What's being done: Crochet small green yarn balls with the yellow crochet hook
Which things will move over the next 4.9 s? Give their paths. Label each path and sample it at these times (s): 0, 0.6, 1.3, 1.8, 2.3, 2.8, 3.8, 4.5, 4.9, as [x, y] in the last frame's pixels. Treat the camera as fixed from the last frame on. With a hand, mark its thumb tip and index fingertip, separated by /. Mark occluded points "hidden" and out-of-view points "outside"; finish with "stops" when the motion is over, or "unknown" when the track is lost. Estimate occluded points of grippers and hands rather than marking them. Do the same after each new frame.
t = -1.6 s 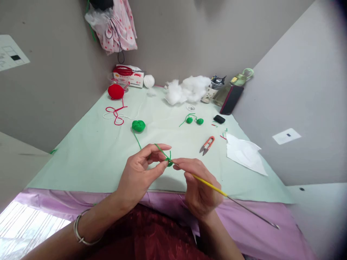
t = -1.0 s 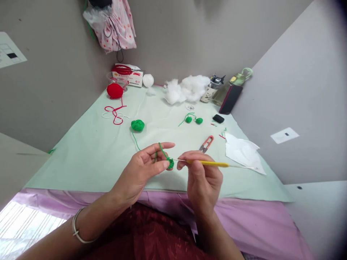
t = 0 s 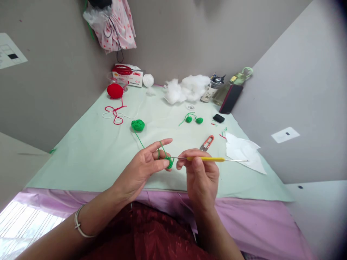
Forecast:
yellow crochet hook: [208, 159] [201, 164] [200, 176] [195, 161] [199, 161] [198, 159] [209, 160] [209, 162] [207, 164]
left hand: [174, 160]/[173, 140] [175, 162]/[174, 144] [173, 155]/[174, 143] [175, 160]/[174, 145] [175, 161]/[172, 142] [174, 158]/[173, 145] [171, 155]/[171, 144] [170, 157]/[170, 144] [172, 162]/[164, 131]
right hand: [194, 156]/[185, 156] [185, 158]/[178, 155] [182, 160]/[176, 156] [178, 160]/[175, 155] [180, 156]/[177, 153] [182, 155]/[177, 152] [195, 154]/[186, 154] [194, 157]/[184, 158] [188, 160]/[178, 163]

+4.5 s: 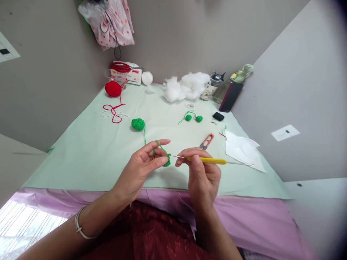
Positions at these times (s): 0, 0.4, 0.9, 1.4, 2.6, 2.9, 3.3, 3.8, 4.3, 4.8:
yellow crochet hook: [209, 160] [208, 162] [195, 168] [195, 172] [196, 161] [195, 169] [206, 158] [204, 154] [214, 165] [179, 196]
left hand: [169, 156]/[170, 142] [171, 160]/[163, 129] [174, 162]/[163, 133] [173, 157]/[169, 140] [170, 159]/[162, 132] [172, 160]/[164, 133] [169, 153]/[170, 140] [172, 158]/[171, 141] [171, 157]/[170, 142] [173, 161]/[170, 142]
right hand: [194, 155]/[184, 157] [188, 158]/[178, 161] [174, 159]/[171, 157] [173, 160]/[175, 159] [177, 156]/[175, 156] [173, 160]/[168, 156] [187, 154]/[180, 155] [190, 152]/[182, 154] [192, 161]/[182, 161] [170, 171]/[163, 165]

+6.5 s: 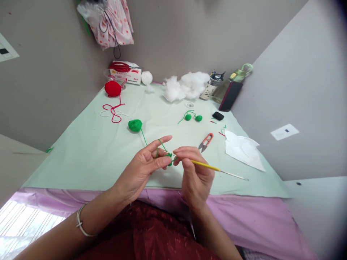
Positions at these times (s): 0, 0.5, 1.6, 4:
yellow crochet hook: [204, 165] [200, 150] [208, 180] [172, 128]
small green crochet piece: [170, 160] [168, 163] [171, 157] [155, 127]
left hand: [174, 156]/[172, 137] [174, 160]/[175, 142] [174, 156]/[171, 139] [159, 121]/[153, 126]
right hand: [183, 158]/[176, 157] [190, 149]/[183, 153] [182, 167]/[174, 161] [208, 157]/[179, 159]

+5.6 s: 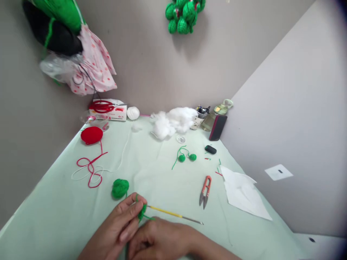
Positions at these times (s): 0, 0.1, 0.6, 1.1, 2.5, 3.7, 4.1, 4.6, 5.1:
yellow crochet hook: [167, 212] [165, 212] [177, 249] outside [170, 215] [162, 206] [165, 223] [168, 229] [170, 230]
small green crochet piece: [143, 211] [139, 212] [138, 256] outside [156, 206] [157, 208] [154, 209] [158, 210] [158, 204]
left hand: [144, 201]/[143, 202] [141, 202]/[139, 202] [141, 246]/[138, 241] outside [161, 202]/[154, 200] [162, 207]/[155, 204] [160, 205]/[154, 202] [164, 211]/[155, 207] [164, 211]/[157, 207]
right hand: outside outside outside/[147, 257] outside [163, 204]/[164, 195] [154, 211]/[157, 213] [162, 208]/[158, 200] [165, 200]/[165, 208] [160, 202]/[162, 204]

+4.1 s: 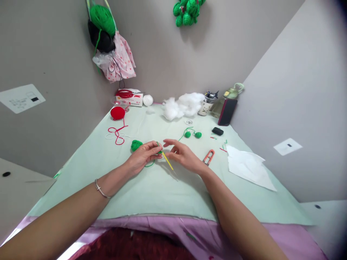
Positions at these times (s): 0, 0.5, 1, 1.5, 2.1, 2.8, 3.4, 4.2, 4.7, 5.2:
yellow crochet hook: [168, 161] [169, 164] [170, 166] [168, 170] [168, 168] [164, 172] [162, 172] [162, 175] [162, 176] [161, 178]
left hand: [164, 147]/[160, 149] [166, 151]/[161, 152] [166, 151]/[162, 153] [165, 156]/[161, 155] [167, 152]/[160, 151] [166, 152]/[162, 152] [165, 149]/[159, 151] [166, 149]/[160, 150] [164, 147]/[165, 151] [165, 150]/[161, 149]
right hand: [166, 153]/[163, 149] [168, 144]/[168, 154] [164, 145]/[166, 151] [160, 146]/[165, 153] [167, 143]/[167, 148] unknown

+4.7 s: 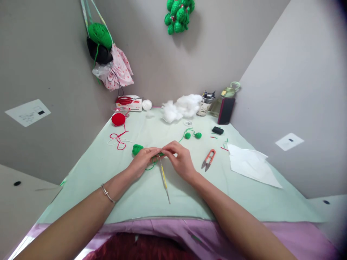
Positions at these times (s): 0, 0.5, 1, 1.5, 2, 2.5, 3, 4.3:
yellow crochet hook: [164, 178] [163, 181] [163, 182] [163, 181] [162, 177] [158, 176] [156, 175] [151, 176]
orange thread snips: [208, 160] [208, 160] [208, 160] [208, 160] [208, 160] [208, 160] [208, 160] [197, 157]
left hand: [164, 150]/[165, 154] [165, 153]/[161, 152] [164, 152]/[160, 151] [163, 153]/[160, 154] [164, 152]/[163, 155] [164, 152]/[160, 155] [162, 153]/[162, 153] [159, 153]/[158, 148]
right hand: [163, 150]/[161, 153] [164, 151]/[160, 154] [163, 150]/[161, 152] [163, 151]/[160, 155] [164, 153]/[163, 153] [166, 152]/[164, 154] [164, 153]/[165, 156] [203, 159]/[198, 162]

